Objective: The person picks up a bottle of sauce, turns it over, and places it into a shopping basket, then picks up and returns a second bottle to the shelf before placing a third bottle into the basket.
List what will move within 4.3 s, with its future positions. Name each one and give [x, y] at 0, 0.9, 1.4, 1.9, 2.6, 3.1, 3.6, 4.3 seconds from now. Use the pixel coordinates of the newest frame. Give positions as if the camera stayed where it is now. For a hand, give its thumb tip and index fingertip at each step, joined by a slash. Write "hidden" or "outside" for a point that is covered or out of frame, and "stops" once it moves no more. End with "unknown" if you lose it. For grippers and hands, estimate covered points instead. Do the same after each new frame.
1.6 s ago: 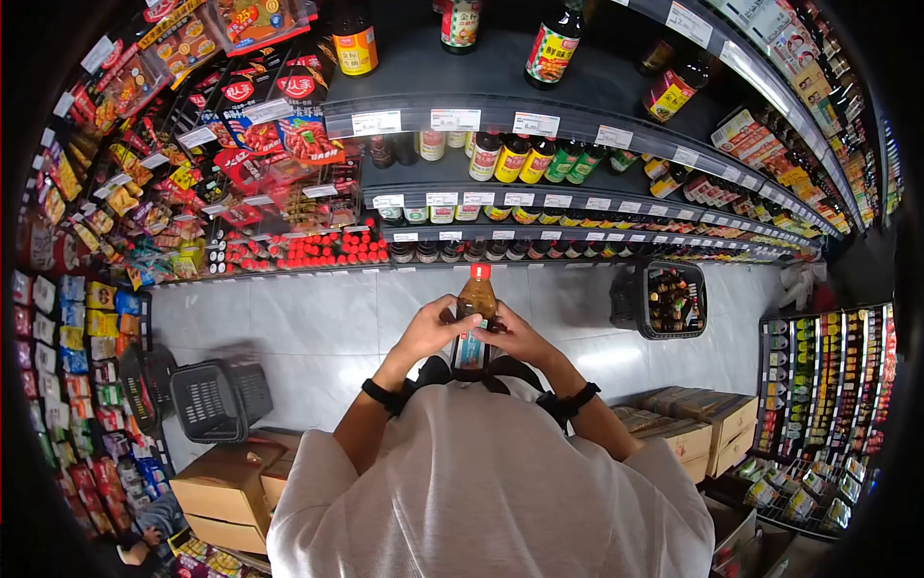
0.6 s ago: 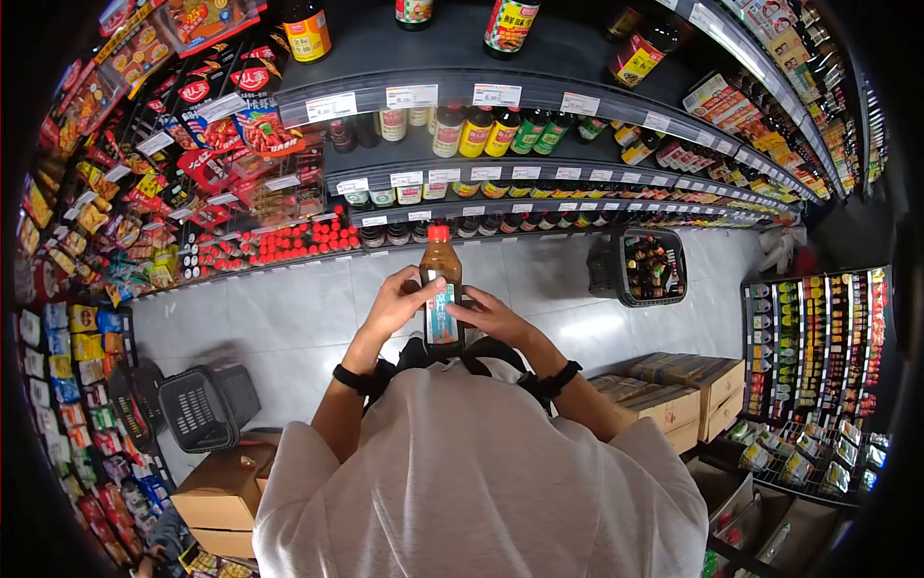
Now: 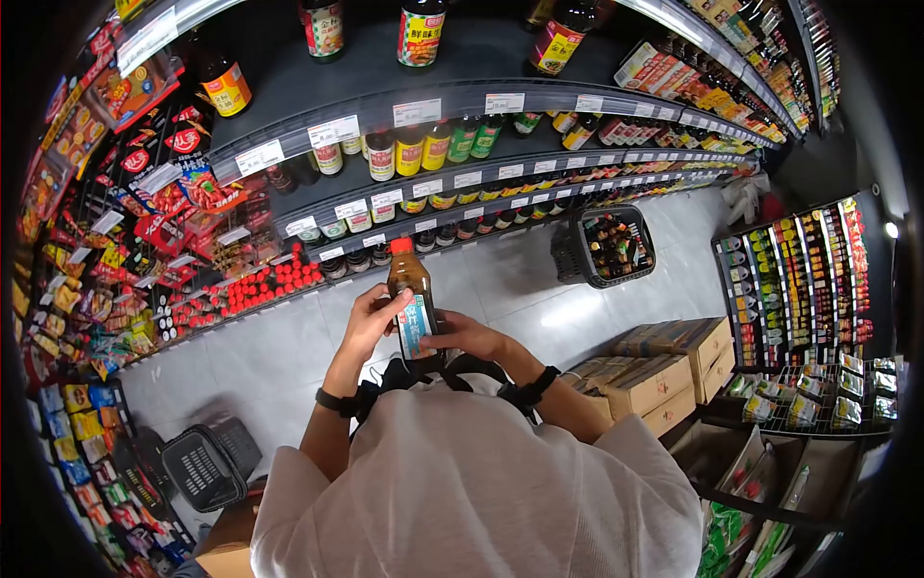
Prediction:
red-capped sauce bottle with teal label: [413, 301] [490, 287] [608, 278] [644, 268] [633, 205] [629, 184] [650, 176] [659, 182]
dark sauce bottle with red and white label: [635, 65] [635, 65] [635, 65] [635, 65] [635, 65] [635, 65] [635, 65] [615, 52]
left hand: [409, 291]/[406, 299] [490, 273]/[477, 280] [620, 274]/[597, 270] [652, 251]/[634, 262] [636, 178]/[624, 196] [628, 158]/[622, 173] [659, 153]/[648, 148] [637, 66]/[616, 32]
right hand: [424, 342]/[410, 321] [496, 321]/[478, 303] [610, 302]/[593, 285] [644, 292]/[632, 278] [638, 231]/[622, 213] [633, 208]/[617, 192] [657, 192]/[645, 188] [665, 200]/[654, 193]

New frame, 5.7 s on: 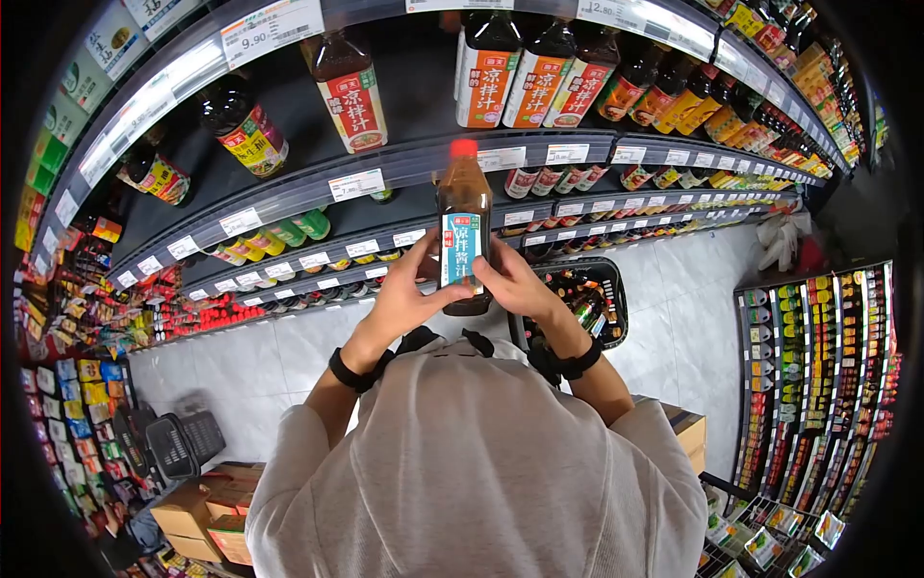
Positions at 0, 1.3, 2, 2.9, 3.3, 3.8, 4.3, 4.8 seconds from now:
red-capped sauce bottle with teal label: [463, 231] [573, 262] [575, 304] [454, 402] [448, 410] [492, 401] [500, 399] [491, 400]
left hand: [470, 294]/[443, 226] [577, 314]/[560, 265] [587, 351]/[564, 315] [457, 446]/[440, 413] [455, 451]/[441, 422] [500, 443]/[475, 415] [508, 440]/[485, 407] [499, 439]/[477, 408]
right hand: [469, 263]/[459, 240] [579, 279]/[557, 265] [583, 319]/[561, 312] [451, 424]/[448, 412] [447, 429]/[448, 419] [488, 420]/[490, 413] [498, 416]/[498, 416] [490, 419]/[490, 416]

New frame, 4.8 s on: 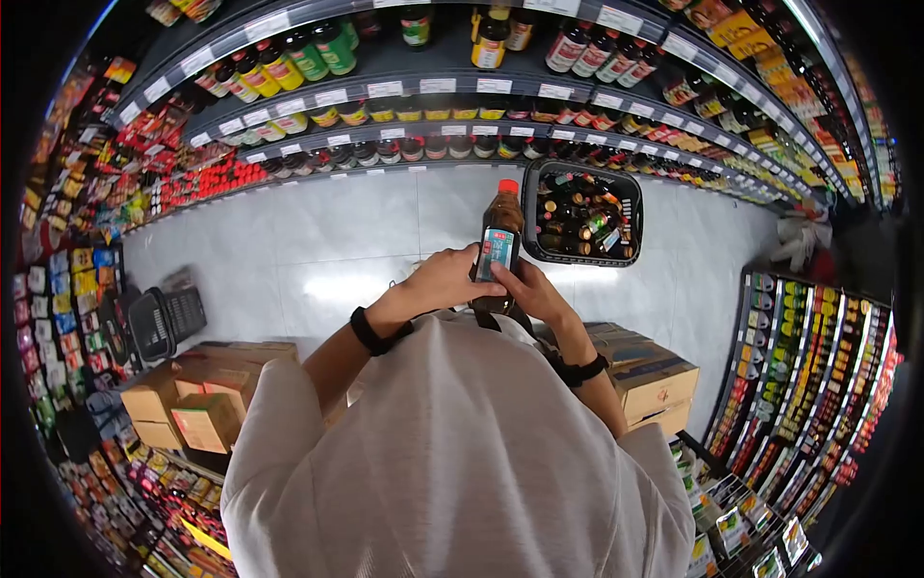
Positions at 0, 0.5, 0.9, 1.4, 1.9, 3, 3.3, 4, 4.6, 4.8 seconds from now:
red-capped sauce bottle with teal label: [500, 246] [484, 245] [474, 244] [453, 244] [404, 243] [311, 226] [293, 191] [243, 213] [219, 250] [226, 250]
left hand: [502, 292]/[481, 255] [488, 291]/[471, 257] [480, 290]/[454, 262] [459, 289]/[435, 262] [408, 288]/[391, 261] [318, 260]/[309, 247] [291, 215]/[288, 210] [232, 230]/[233, 236] [209, 268]/[215, 263] [212, 269]/[218, 262]
right hand: [495, 266]/[493, 271] [482, 265]/[481, 270] [472, 265]/[471, 273] [455, 264]/[454, 270] [405, 265]/[408, 268] [313, 242]/[332, 249] [295, 205]/[312, 217] [246, 220]/[264, 242] [214, 253]/[232, 276] [227, 252]/[242, 278]

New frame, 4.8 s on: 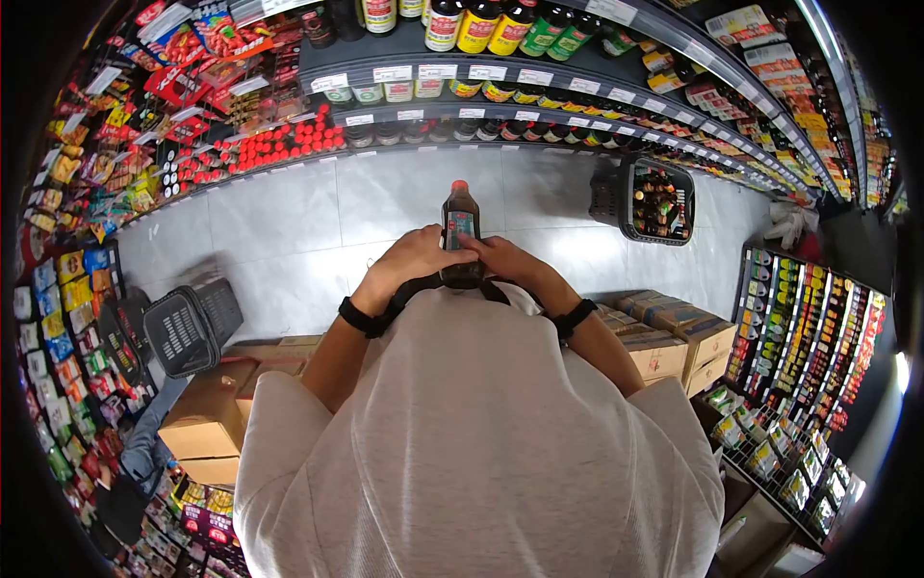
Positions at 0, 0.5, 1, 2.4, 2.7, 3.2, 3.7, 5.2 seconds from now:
red-capped sauce bottle with teal label: [461, 233] [551, 248] [657, 279] [723, 239] [731, 234] [690, 212] [679, 216] hidden
gold-capped sauce bottle with green label: hidden hidden hidden [667, 208] [667, 208] [667, 208] [659, 209] [744, 197]
left hand: [478, 260]/[437, 248] [574, 278]/[530, 259] [671, 309]/[640, 286] [736, 244]/[720, 242] [742, 239]/[734, 243] [696, 222]/[684, 215] [663, 212]/[659, 201] [748, 213]/[743, 187]
right hand: [463, 236]/[464, 266] [552, 251]/[544, 281] [658, 283]/[637, 302] [725, 240]/[708, 247] [730, 233]/[715, 241] [692, 217]/[682, 224] [683, 221]/[679, 225] [761, 207]/[754, 195]

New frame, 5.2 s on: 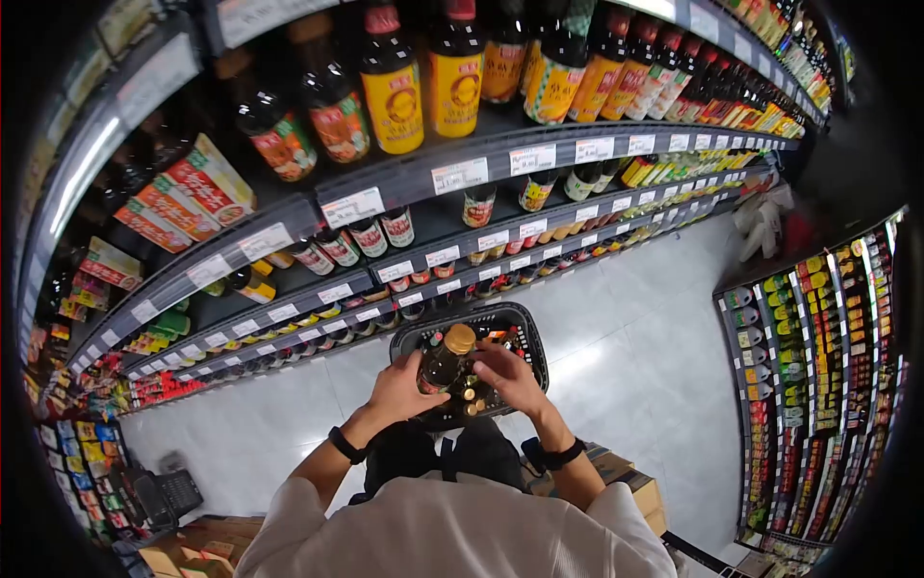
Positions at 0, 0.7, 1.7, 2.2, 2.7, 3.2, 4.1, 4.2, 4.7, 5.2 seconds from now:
gold-capped sauce bottle with green label: [442, 366] [431, 434] [288, 447] [223, 447] [242, 453] [272, 447] [273, 468] [274, 472] [257, 471] [239, 472]
left hand: [446, 396]/[424, 355] [445, 473]/[419, 409] [305, 502]/[296, 456] [235, 490]/[229, 450] [240, 492]/[230, 443] [268, 482]/[268, 446] [243, 460]/[251, 446] [241, 467]/[250, 451] [224, 463]/[233, 445] [212, 465]/[218, 443]
right hand: [475, 369]/[477, 345] [454, 440]/[450, 392] [316, 489]/[310, 443] [235, 494]/[227, 432] [253, 497]/[253, 448] [276, 495]/[290, 449] [291, 511]/[297, 466] [291, 514]/[299, 469] [275, 511]/[280, 463] [255, 507]/[262, 465]

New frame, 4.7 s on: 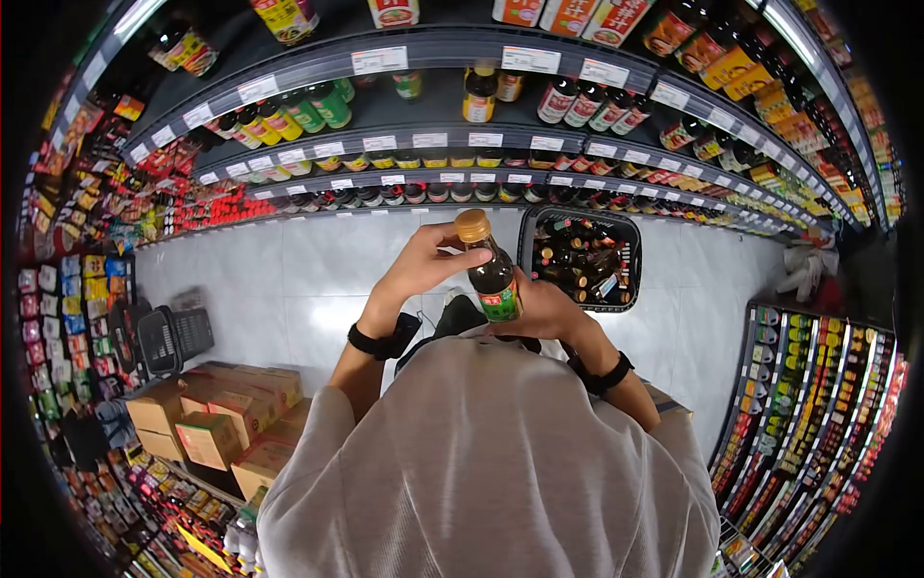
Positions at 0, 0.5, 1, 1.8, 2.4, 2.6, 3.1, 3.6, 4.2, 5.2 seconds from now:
gold-capped sauce bottle with green label: [492, 279] [464, 278] [452, 255] [443, 230] [479, 232] [489, 234] [533, 250] [576, 287] [536, 315] [327, 313]
left hand: [487, 255]/[486, 240] [458, 257]/[462, 234] [449, 236]/[463, 207] [407, 199]/[438, 170] [465, 189]/[488, 170] [477, 183]/[501, 175] [526, 176]/[559, 194] [576, 237]/[583, 235] [554, 314]/[535, 272] [318, 333]/[317, 283]
right hand: [492, 333]/[505, 278] [467, 327]/[486, 276] [456, 313]/[478, 261] [446, 285]/[462, 234] [471, 284]/[493, 234] [477, 285]/[496, 239] [515, 318]/[531, 243] [563, 344]/[561, 282] [533, 348]/[524, 322] [337, 347]/[344, 318]

